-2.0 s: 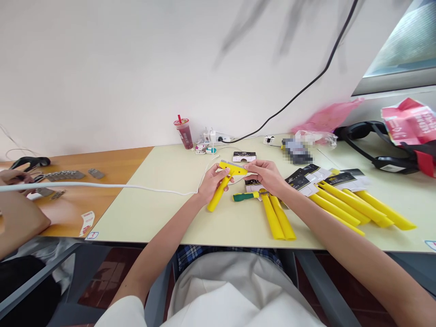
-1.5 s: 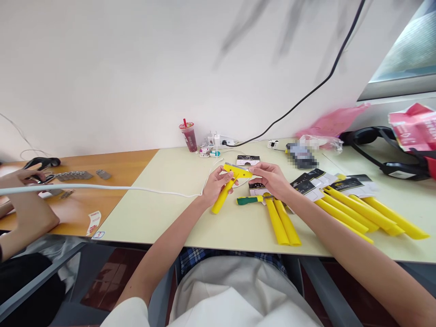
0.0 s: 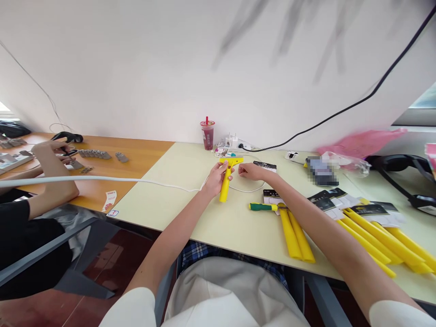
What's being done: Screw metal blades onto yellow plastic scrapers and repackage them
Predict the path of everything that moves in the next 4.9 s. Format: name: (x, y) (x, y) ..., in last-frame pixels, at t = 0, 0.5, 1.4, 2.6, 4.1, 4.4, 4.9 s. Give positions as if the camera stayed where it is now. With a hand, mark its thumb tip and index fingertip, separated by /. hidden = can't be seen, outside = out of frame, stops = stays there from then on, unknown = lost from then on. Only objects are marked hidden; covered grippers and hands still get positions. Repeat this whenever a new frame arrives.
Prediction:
yellow plastic scraper: (227, 175) (229, 179) (231, 178) hidden (218, 169) (226, 177) (235, 184)
right hand: (243, 175)/(240, 176) (246, 177)/(245, 176) (245, 178)/(249, 179) (236, 197)/(238, 194) (232, 187)/(233, 187) (247, 170)/(246, 171) (245, 167)/(244, 170)

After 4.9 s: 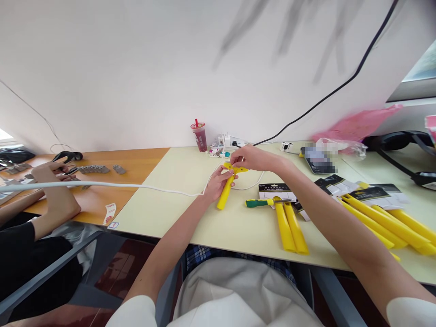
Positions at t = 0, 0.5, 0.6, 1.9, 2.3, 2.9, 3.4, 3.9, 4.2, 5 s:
yellow plastic scraper: (228, 183) (229, 183) (229, 184) (229, 186) (229, 186) (230, 185) (221, 176) (224, 179) (235, 190) (236, 191)
green and yellow screwdriver: (260, 203) (260, 203) (260, 203) (260, 203) (260, 203) (260, 203) (261, 204) (249, 176) (243, 153) (241, 155)
left hand: (236, 171)/(229, 169) (237, 172)/(230, 170) (238, 173)/(230, 170) (238, 174)/(230, 171) (240, 175)/(231, 172) (239, 174)/(232, 171) (224, 164)/(217, 166) (230, 166)/(223, 166) (243, 180)/(236, 177) (244, 182)/(236, 179)
right hand: (236, 165)/(235, 168) (234, 167)/(233, 171) (233, 168)/(233, 172) (232, 169)/(237, 171) (233, 171)/(241, 173) (233, 166)/(239, 165) (251, 206)/(251, 193) (243, 181)/(244, 180) (238, 149)/(237, 144) (236, 153)/(233, 149)

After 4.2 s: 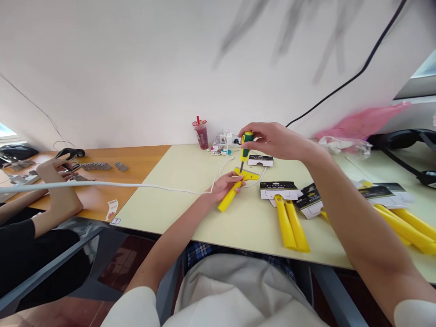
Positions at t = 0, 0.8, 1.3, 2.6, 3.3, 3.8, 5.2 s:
green and yellow screwdriver: (245, 150) (243, 153) (241, 156) stops
right hand: (240, 146)/(239, 141) (238, 150)/(235, 146) (237, 158)/(233, 153) (235, 158)/(238, 156) stops

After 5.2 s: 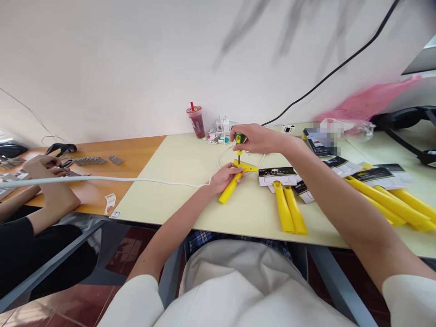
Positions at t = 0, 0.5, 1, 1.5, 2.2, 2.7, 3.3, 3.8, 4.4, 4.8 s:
green and yellow screwdriver: (240, 146) (240, 146) (241, 145) (241, 146) (243, 146) (245, 146) (244, 144) (247, 145) (247, 142) (259, 127)
right hand: (234, 149)/(234, 142) (233, 148)/(235, 142) (233, 149)/(237, 142) (234, 149)/(239, 145) (232, 147)/(239, 144) (244, 151)/(243, 145) (233, 150)/(245, 143) (233, 148)/(250, 145) (233, 144)/(251, 143) (247, 129)/(260, 127)

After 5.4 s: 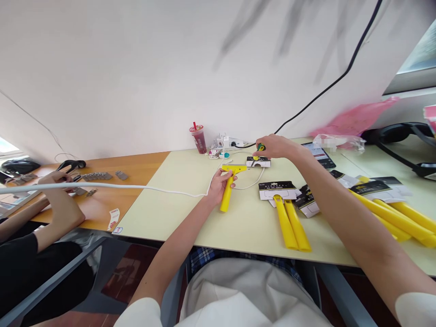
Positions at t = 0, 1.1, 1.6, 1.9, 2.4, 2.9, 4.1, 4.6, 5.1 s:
green and yellow screwdriver: (259, 151) (258, 143) (251, 151) (250, 152) (250, 152) (251, 153) (250, 155) (247, 159) (243, 160)
right hand: (253, 155)/(259, 152) (247, 147)/(258, 146) (243, 155)/(252, 152) (243, 157)/(251, 154) (244, 157)/(252, 155) (244, 157)/(252, 155) (244, 159)/(250, 157) (239, 161)/(246, 156) (238, 160)/(240, 160)

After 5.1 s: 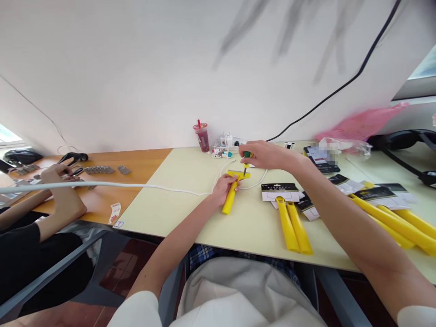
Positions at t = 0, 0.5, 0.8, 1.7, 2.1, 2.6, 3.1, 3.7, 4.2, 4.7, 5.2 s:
right hand: (242, 160)/(244, 160) (241, 162)/(246, 159) (243, 163)/(243, 159) (245, 163)/(243, 162) (239, 161)/(242, 158) (248, 164)/(241, 160) (241, 159)/(244, 156) (239, 156)/(242, 149) (239, 159)/(240, 154) stops

